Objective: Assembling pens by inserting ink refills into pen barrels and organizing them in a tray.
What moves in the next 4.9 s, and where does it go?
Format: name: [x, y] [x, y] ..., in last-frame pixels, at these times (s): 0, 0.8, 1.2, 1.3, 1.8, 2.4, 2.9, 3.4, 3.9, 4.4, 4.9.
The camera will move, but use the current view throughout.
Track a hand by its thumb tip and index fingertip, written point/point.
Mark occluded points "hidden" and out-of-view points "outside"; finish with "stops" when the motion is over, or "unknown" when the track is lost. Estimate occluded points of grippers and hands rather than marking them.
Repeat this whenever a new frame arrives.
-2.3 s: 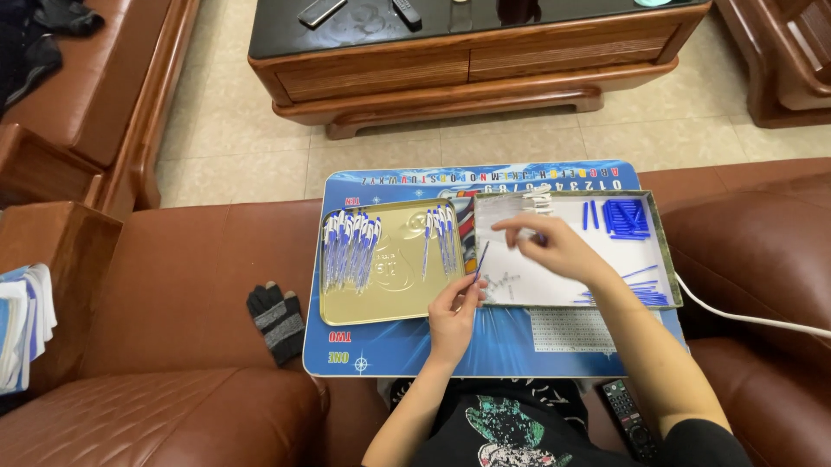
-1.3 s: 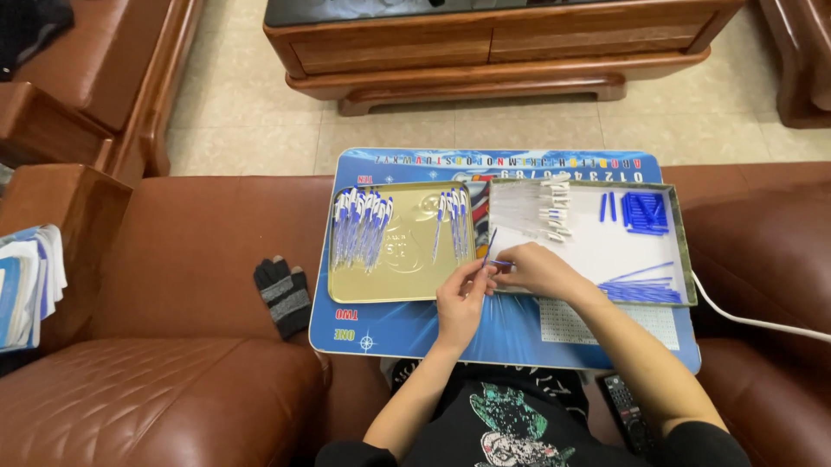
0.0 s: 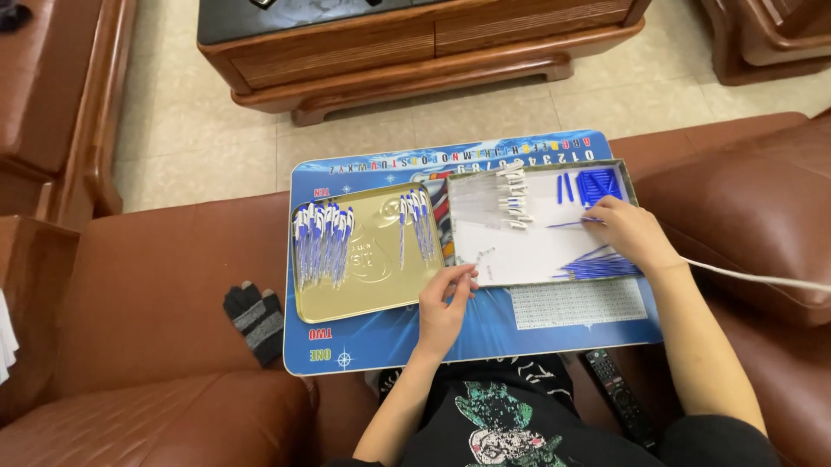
thin blue ink refill: hidden hidden [613, 240] [613, 237] [580, 256] [526, 287] [531, 303] [535, 307] [527, 302] [559, 289] [539, 295]
clear pen barrel with white clip: hidden hidden hidden hidden [342, 225] [475, 288] [476, 287] [478, 286] [478, 290] [485, 285] [478, 307]
left hand: [467, 276]/[474, 266] [350, 235]/[352, 221] [342, 242]/[339, 229] [341, 244]/[335, 229] [340, 246]/[334, 213] [477, 291]/[474, 266] [475, 287]/[473, 265] [476, 288]/[473, 265] [480, 294]/[478, 277] [489, 297]/[482, 279] [504, 302]/[498, 284]
right hand: [587, 226]/[587, 219] [588, 244]/[600, 253] [590, 240]/[597, 241] [591, 238]/[598, 239] [588, 227]/[576, 227] [528, 283]/[502, 293] [498, 295]/[490, 291] [502, 295]/[493, 293] [492, 291]/[482, 294] [534, 276]/[513, 286] [496, 297]/[493, 286]

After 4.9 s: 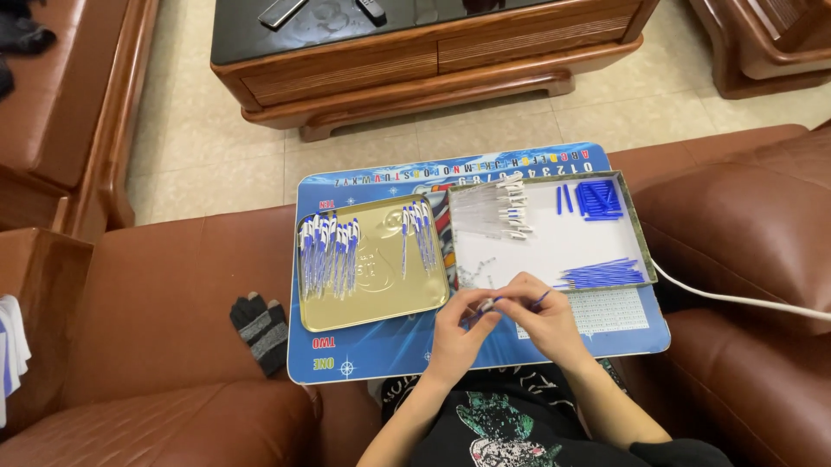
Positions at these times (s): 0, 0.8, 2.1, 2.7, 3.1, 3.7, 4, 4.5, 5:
thin blue ink refill: [538, 301] [602, 301] [572, 216] hidden hidden [543, 283] [593, 234] hidden hidden
clear pen barrel with white clip: [478, 313] [476, 317] [471, 322] [466, 320] [489, 322] [498, 260] [547, 216] [537, 221] [486, 205]
blue pen plunger: [495, 301] [550, 295] [582, 215] [588, 213] [589, 218] hidden hidden hidden hidden
left hand: [503, 308]/[497, 290] [496, 314]/[507, 311] [495, 311]/[505, 308] [490, 309]/[501, 298] [476, 303]/[487, 293] [495, 302]/[495, 289] [499, 307]/[501, 297] stops
right hand: [496, 303]/[493, 292] [567, 279]/[561, 289] [569, 223]/[568, 221] [582, 219]/[583, 208] [503, 295]/[495, 294] [493, 281]/[492, 271] [534, 234]/[538, 223] [528, 228]/[523, 219] [504, 206]/[498, 199]

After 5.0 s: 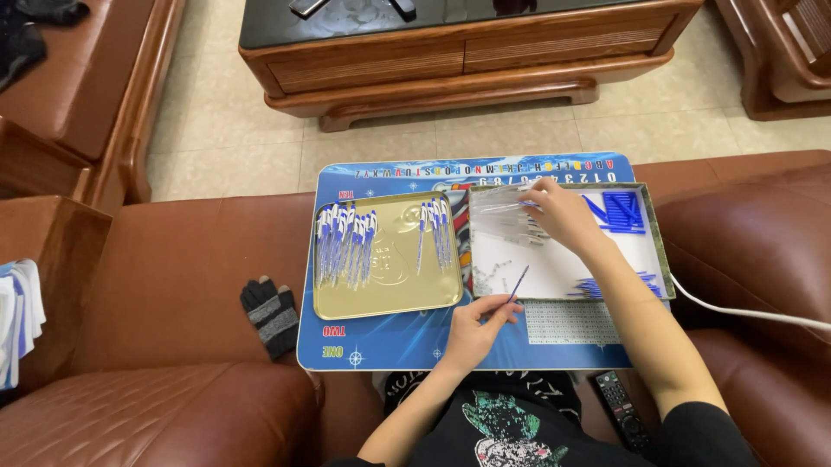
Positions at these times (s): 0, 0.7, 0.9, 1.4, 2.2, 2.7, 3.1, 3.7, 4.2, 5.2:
thin blue ink refill: hidden [551, 244] [547, 243] [501, 276] hidden hidden hidden [607, 260] [599, 251] [579, 251]
thin blue ink refill: [517, 287] [501, 280] [502, 281] [483, 278] [516, 277] [595, 255] hidden hidden hidden hidden
left hand: [513, 306]/[516, 298] [502, 297]/[505, 286] [502, 299]/[506, 288] [485, 301]/[488, 291] [499, 295]/[505, 286] [432, 284]/[442, 276] [395, 267]/[403, 258] [376, 269]/[375, 256] stops
right hand: [527, 209]/[521, 202] [510, 260]/[502, 256] [505, 262]/[501, 259] [490, 298]/[489, 294] [518, 280]/[507, 269] [604, 261]/[598, 254] [601, 268]/[608, 272] [588, 258]/[588, 258] [587, 250]/[585, 245] [578, 268]/[582, 270]

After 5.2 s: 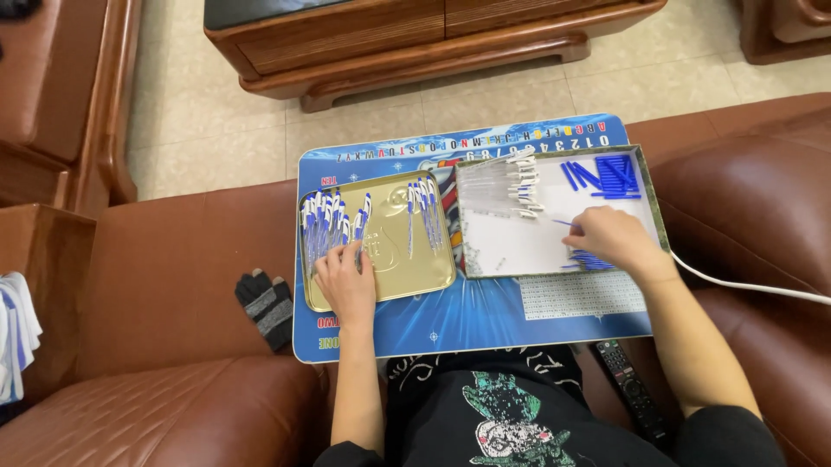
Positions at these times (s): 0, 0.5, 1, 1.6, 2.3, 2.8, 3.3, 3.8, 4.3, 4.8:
thin blue ink refill: [569, 223] [558, 232] [551, 230] [587, 202] [510, 238] [536, 236] [508, 259] [515, 275] [523, 294] [518, 304]
clear pen barrel with white clip: [362, 221] [362, 221] [362, 221] [362, 221] [362, 221] [363, 227] [447, 289] [483, 282] [486, 289] [471, 280]
left hand: [363, 255]/[360, 246] [363, 257]/[361, 248] [364, 257]/[362, 248] [364, 257]/[363, 246] [367, 256]/[362, 247] [360, 261]/[358, 242] [454, 284]/[476, 266] [487, 288]/[487, 272] [490, 282]/[486, 265] [471, 276]/[465, 262]
right hand: [568, 241]/[573, 242] [564, 252]/[564, 245] [552, 250]/[554, 246] [572, 205]/[581, 218] [507, 248]/[504, 241] [520, 241]/[517, 235] [505, 262]/[498, 255] [538, 244]/[504, 252] [501, 288]/[487, 288] [492, 290]/[484, 286]

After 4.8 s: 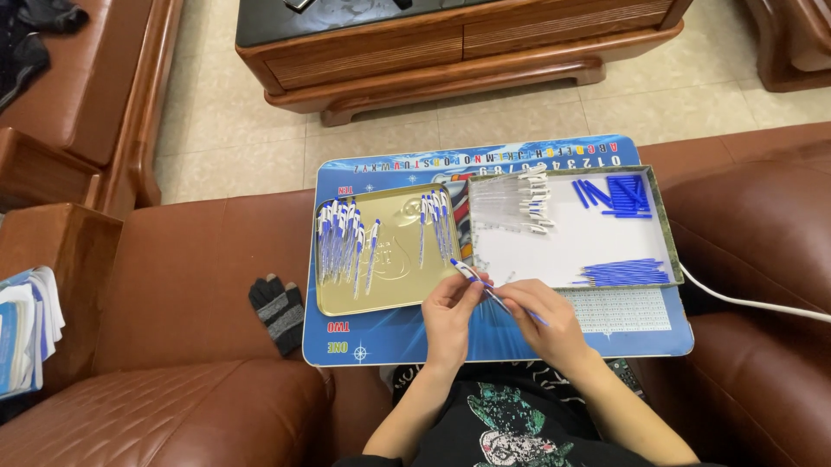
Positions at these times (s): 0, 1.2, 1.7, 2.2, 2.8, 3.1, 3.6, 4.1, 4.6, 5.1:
thin blue ink refill: [527, 311] [533, 319] [539, 299] [549, 297] [560, 294] [619, 277] hidden hidden hidden [531, 307]
clear pen barrel with white clip: [482, 285] [487, 287] [491, 293] [510, 296] [505, 308] [497, 301] [478, 292] [479, 291] [481, 286] [509, 299]
blue pen plunger: hidden hidden hidden hidden [524, 296] [569, 279] [606, 177] [608, 176] hidden hidden
left hand: [482, 284]/[477, 270] [488, 287]/[485, 276] [499, 298]/[488, 285] [516, 310]/[505, 289] [513, 305]/[517, 303] [501, 305]/[509, 305] [479, 292]/[492, 294] [479, 291]/[492, 292] [479, 287]/[491, 271] [468, 275]/[472, 271]
right hand: [502, 296]/[495, 292] [502, 298]/[494, 291] [518, 290]/[503, 298] [524, 287]/[521, 298] [519, 296]/[514, 293] [573, 266]/[569, 283] [597, 181]/[595, 173] [607, 184]/[607, 178] [533, 248]/[525, 242] [490, 303]/[486, 281]

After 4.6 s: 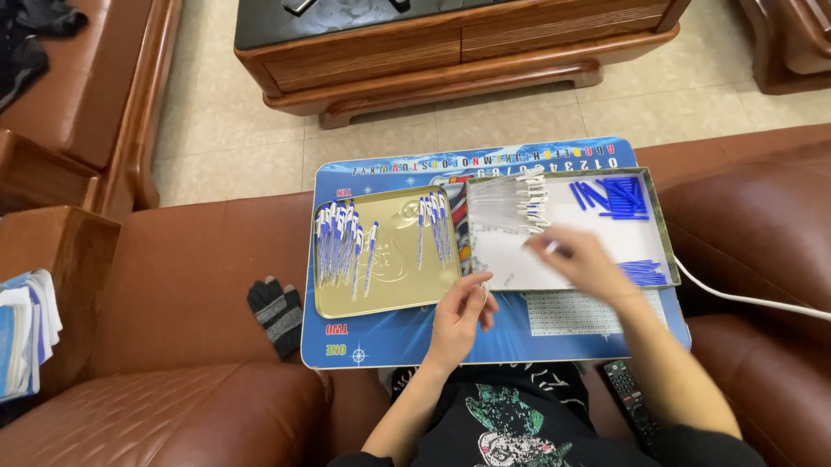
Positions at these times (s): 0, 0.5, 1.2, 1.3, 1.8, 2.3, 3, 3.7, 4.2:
thin blue ink refill: hidden [531, 312] hidden hidden hidden [549, 265] [558, 222] [513, 259] [496, 292]
clear pen barrel with white clip: [482, 291] [509, 303] [510, 256] [519, 246] [589, 220] [537, 240] [553, 198] hidden hidden
thin blue ink refill: hidden hidden hidden [501, 285] [504, 274] [497, 277] [453, 272] [455, 273] [474, 296]
left hand: [479, 291]/[491, 276] [469, 279]/[473, 276] [501, 293]/[500, 282] [505, 295]/[502, 286] [499, 294]/[498, 286] [495, 293]/[494, 285] [459, 292]/[467, 292] [459, 293]/[468, 293] [478, 303]/[479, 299]
right hand: [533, 252]/[525, 246] [490, 307]/[486, 285] [501, 263]/[500, 253] [508, 258]/[509, 248] [571, 240]/[563, 234] [512, 264]/[510, 256] [533, 224]/[536, 218] [499, 265]/[500, 265] [474, 300]/[474, 295]

